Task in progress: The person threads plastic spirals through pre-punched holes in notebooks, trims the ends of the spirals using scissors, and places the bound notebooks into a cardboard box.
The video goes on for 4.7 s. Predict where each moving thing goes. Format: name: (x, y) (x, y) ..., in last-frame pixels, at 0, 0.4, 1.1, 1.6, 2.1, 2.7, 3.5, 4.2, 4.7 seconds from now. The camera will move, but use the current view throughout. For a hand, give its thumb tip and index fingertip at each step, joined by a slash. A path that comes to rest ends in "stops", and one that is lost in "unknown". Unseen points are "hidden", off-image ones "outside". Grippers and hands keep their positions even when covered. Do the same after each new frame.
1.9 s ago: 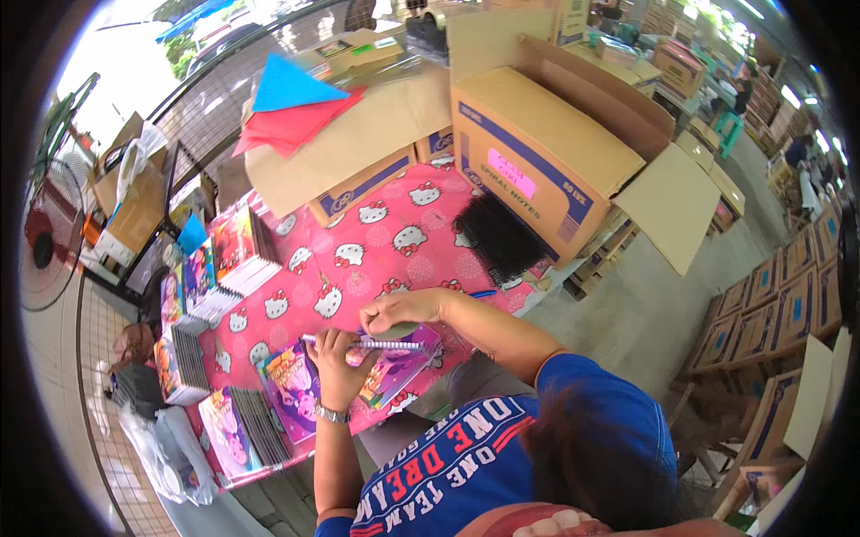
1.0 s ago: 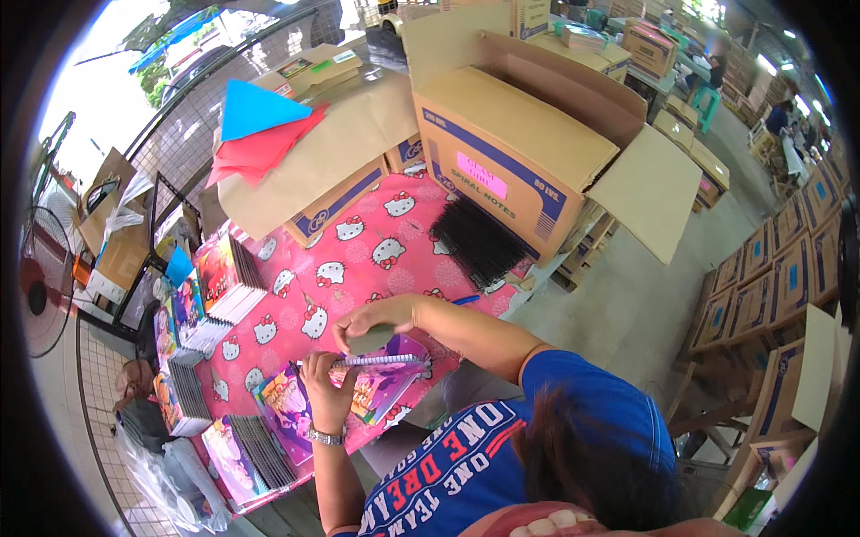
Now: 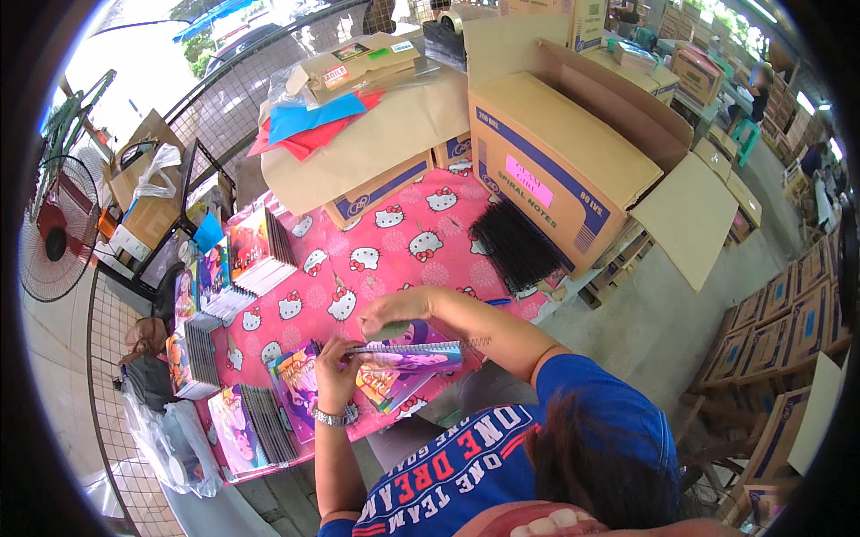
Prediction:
purple Glam Girl notebook: (403, 357) (410, 354) (389, 322) (386, 316) (379, 321) (308, 391) stops
purple Glam Girl notebook: (395, 383) (395, 383) (395, 383) (395, 383) (395, 383) (395, 383) (376, 346) (360, 365) (358, 363)
blue-handled cutters: (494, 302) (494, 302) (494, 302) (403, 354) (411, 356) (457, 355) stops
dark green rubber pad: (390, 329) (395, 337) (444, 281) stops
black spiral coil: (414, 348) (421, 348) (386, 309) (378, 305) (376, 314) hidden hidden hidden hidden
black spiral coil: hidden hidden hidden hidden hidden hidden (493, 297) (450, 318) (455, 325)
left hand: (364, 357)/(357, 347) (370, 357)/(363, 347) (364, 354)/(359, 349) (370, 351)/(363, 344) (368, 357)/(361, 347) (300, 418)/(286, 414) (382, 321)/(378, 306) (397, 349)/(385, 340) (412, 344)/(418, 325)
right hand: (364, 332)/(368, 340) (371, 345)/(375, 348) (478, 344)/(485, 308) (400, 375)/(386, 340) (406, 360)/(397, 349) (490, 243)/(494, 229) (451, 272)/(441, 267) (434, 324)/(425, 319) (434, 329)/(427, 317)

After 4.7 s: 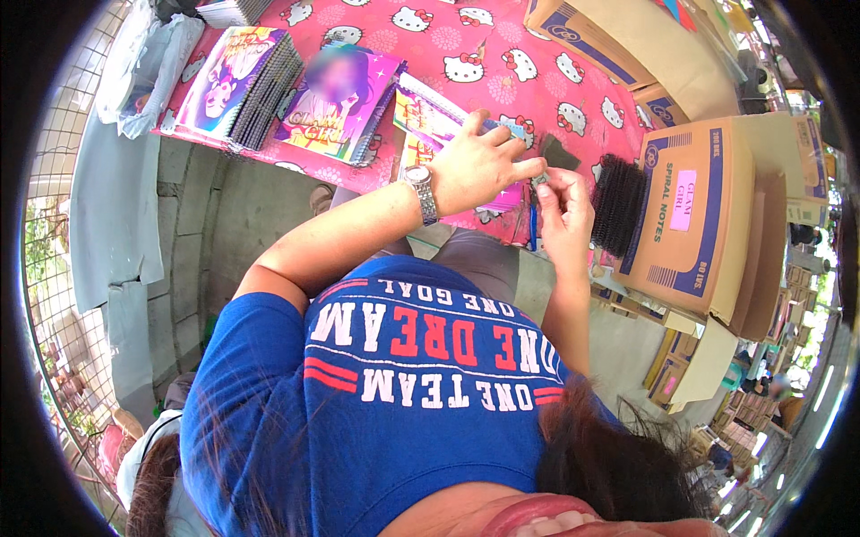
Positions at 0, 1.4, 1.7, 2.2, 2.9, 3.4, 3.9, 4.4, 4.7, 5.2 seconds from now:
purple Glam Girl notebook: (460, 130) (463, 133) (464, 134) (470, 144) (469, 150) (471, 149) (467, 148) (467, 151) (474, 169) (474, 172)
dark green rubber pad: (558, 152) (558, 152) (558, 152) (558, 184) (544, 218) (543, 200) (530, 189) (512, 155) (546, 178) (505, 141)
black spiral coil: (559, 204) (560, 215) (556, 223) (541, 262) (543, 257) (535, 247) (517, 235) (493, 203) (504, 211) (494, 184)
left hand: (509, 171)/(536, 166) (500, 179)/(503, 153) (493, 178)/(493, 145) (494, 199)/(492, 160) (488, 205)/(488, 170) (488, 207)/(492, 171) (481, 203)/(488, 162) (459, 168)/(469, 135) (468, 184)/(476, 154) (443, 136)/(454, 116)
right hand: (542, 184)/(547, 170) (530, 195)/(532, 181) (541, 188)/(531, 169) (574, 192)/(544, 164) (564, 247)/(537, 208) (569, 224)/(529, 187) (529, 222)/(507, 186) (501, 175)/(495, 145) (555, 203)/(525, 166) (501, 165)/(480, 138)

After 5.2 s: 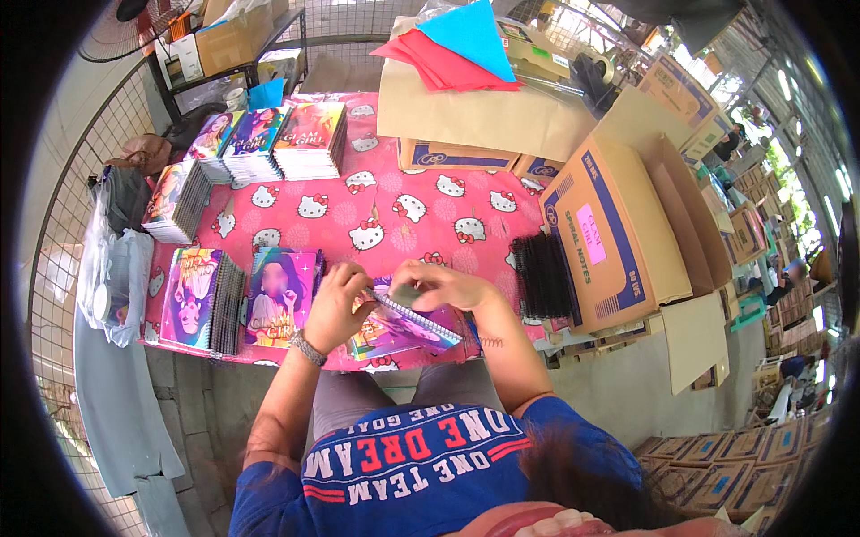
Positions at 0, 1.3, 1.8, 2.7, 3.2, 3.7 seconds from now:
purple Glam Girl notebook: (403, 322) (414, 279) (412, 273) (284, 298) stops
purple Glam Girl notebook: (387, 341) (387, 341) (387, 341) (406, 313) (414, 311) (399, 310)
blue-handled cutters: (472, 330) (452, 319) (395, 329) (493, 327) stops
dark green rubber pad: (410, 291) (470, 266) stops
black spiral coil: (427, 322) (420, 262) (419, 256) (322, 299) hidden hidden
black spiral coil: hidden hidden hidden (539, 268) (525, 265) (470, 330)
left hand: (369, 304)/(370, 286) (377, 290)/(372, 282) (375, 292)/(374, 278) (407, 285)/(409, 272) (403, 274)/(409, 260) (420, 320)/(424, 308)
right hand: (417, 310)/(396, 295) (437, 318)/(449, 290) (394, 316)/(387, 303) (531, 269)/(532, 270) (516, 251)/(514, 247) (448, 321)/(442, 311)

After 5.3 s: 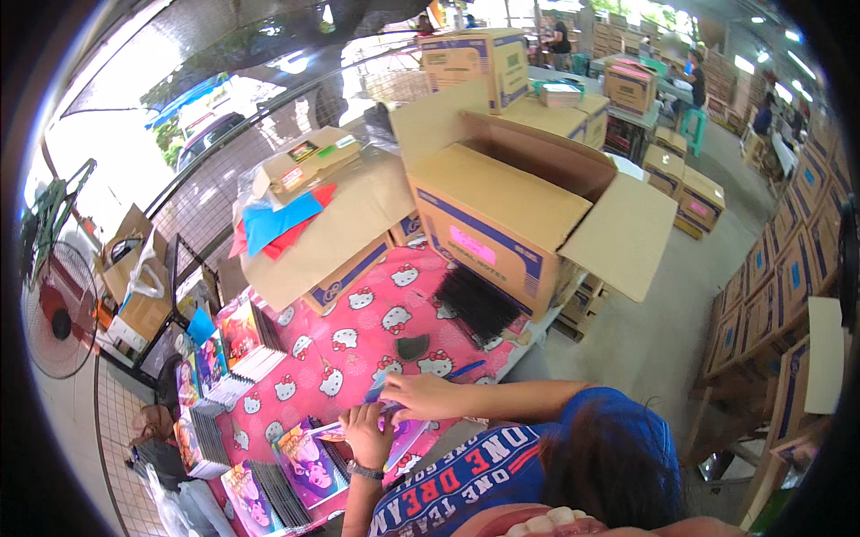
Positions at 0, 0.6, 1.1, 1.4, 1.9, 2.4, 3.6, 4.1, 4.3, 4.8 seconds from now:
purple Glam Girl notebook: (360, 427) (359, 416) (361, 417) (363, 414) (366, 419) (367, 417) (368, 414) (380, 411) (382, 411) (398, 416)
dark green rubber pad: (413, 346) (413, 346) (418, 344) (415, 340) (410, 403) (402, 405) (381, 398) (381, 387) (375, 384) (357, 392)
black spiral coil: (419, 409) (419, 397) (450, 395) (458, 388) (440, 410) (426, 414) (395, 412) (404, 408) (401, 408) (395, 403)
left hand: (388, 416)/(380, 407) (387, 408)/(371, 403) (393, 416)/(374, 411) (396, 418)/(378, 414) (403, 421)/(385, 415) (403, 422)/(383, 410) (378, 419)/(359, 408) (386, 415)/(365, 405) (376, 415)/(360, 405) (358, 415)/(347, 404)
right hand: (394, 410)/(386, 400) (388, 407)/(388, 395) (405, 364)/(405, 336) (404, 364)/(401, 339) (413, 409)/(391, 407) (403, 401)/(390, 398) (384, 403)/(367, 400) (388, 399)/(374, 392) (384, 400)/(372, 393) (357, 398)/(347, 397)

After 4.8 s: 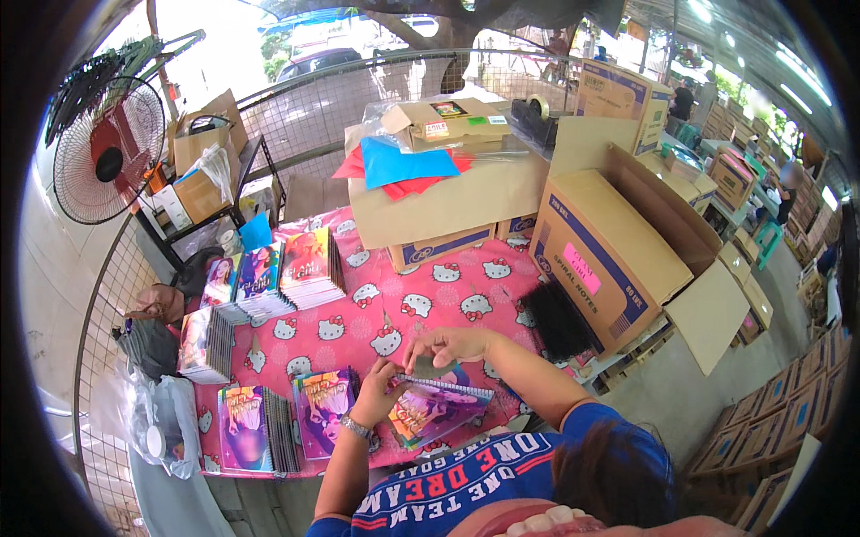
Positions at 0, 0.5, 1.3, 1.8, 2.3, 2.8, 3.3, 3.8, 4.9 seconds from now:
purple Glam Girl notebook: (441, 400) (452, 391) (436, 379) (440, 382) (440, 377) (426, 380) (331, 409) stops
purple Glam Girl notebook: (430, 427) (430, 427) (430, 427) (430, 427) (430, 427) (430, 427) (430, 427) (435, 399) (431, 388)
blue-handled cutters: hidden hidden (511, 392) (501, 390) (423, 408) (432, 417) (517, 403) stops
dark green rubber pad: (431, 365) (446, 365) (493, 342) stops
black spiral coil: (451, 388) (462, 381) (429, 363) (437, 361) (436, 361) (423, 366) (361, 405) hidden hidden
left hand: (408, 387)/(403, 372) (420, 385)/(410, 376) (391, 392)/(386, 391) (410, 393)/(402, 384) (403, 399)/(400, 389) (382, 406)/(380, 398) (327, 423)/(318, 411) (431, 368)/(427, 360) (434, 348)/(431, 337)
right hand: (427, 371)/(411, 366) (441, 370)/(423, 370) (497, 407)/(510, 375) (493, 400)/(495, 375) (429, 418)/(420, 391) (437, 420)/(428, 407) (528, 344)/(534, 333) (540, 319)/(544, 303) (529, 311)/(520, 300)

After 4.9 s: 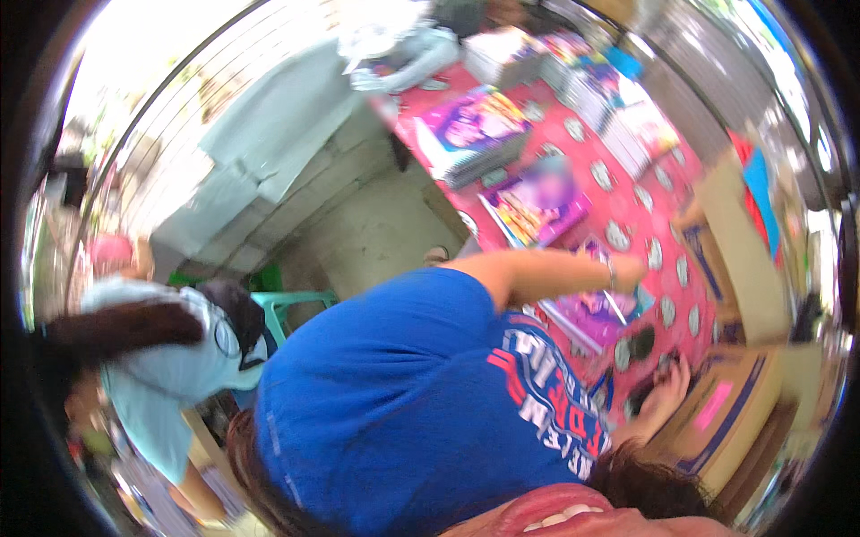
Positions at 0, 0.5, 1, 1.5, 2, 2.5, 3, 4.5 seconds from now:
purple Glam Girl notebook: (595, 295) (627, 287) (632, 286) (635, 286) (614, 281) (614, 275) (607, 279) (624, 293)
dark green rubber pad: (640, 344) (640, 344) (640, 344) (645, 336) (637, 347) (651, 334) (654, 340) (634, 322)
black spiral coil: (658, 389) (639, 356) (635, 357) (635, 371) hidden hidden hidden (620, 339)
left hand: (626, 284)/(633, 277) (615, 309)/(625, 308) (623, 319)/(630, 307) (624, 316)/(632, 305) (628, 334)/(638, 332) (631, 335)/(636, 326) (611, 334)/(626, 321) (604, 302)/(625, 288)
right hand: (678, 366)/(684, 354) (631, 345)/(637, 333) (632, 346)/(642, 334) (641, 347)/(653, 340) (636, 350)/(649, 334) (640, 333)/(652, 319) (647, 347)/(641, 326) (647, 334)/(638, 310)

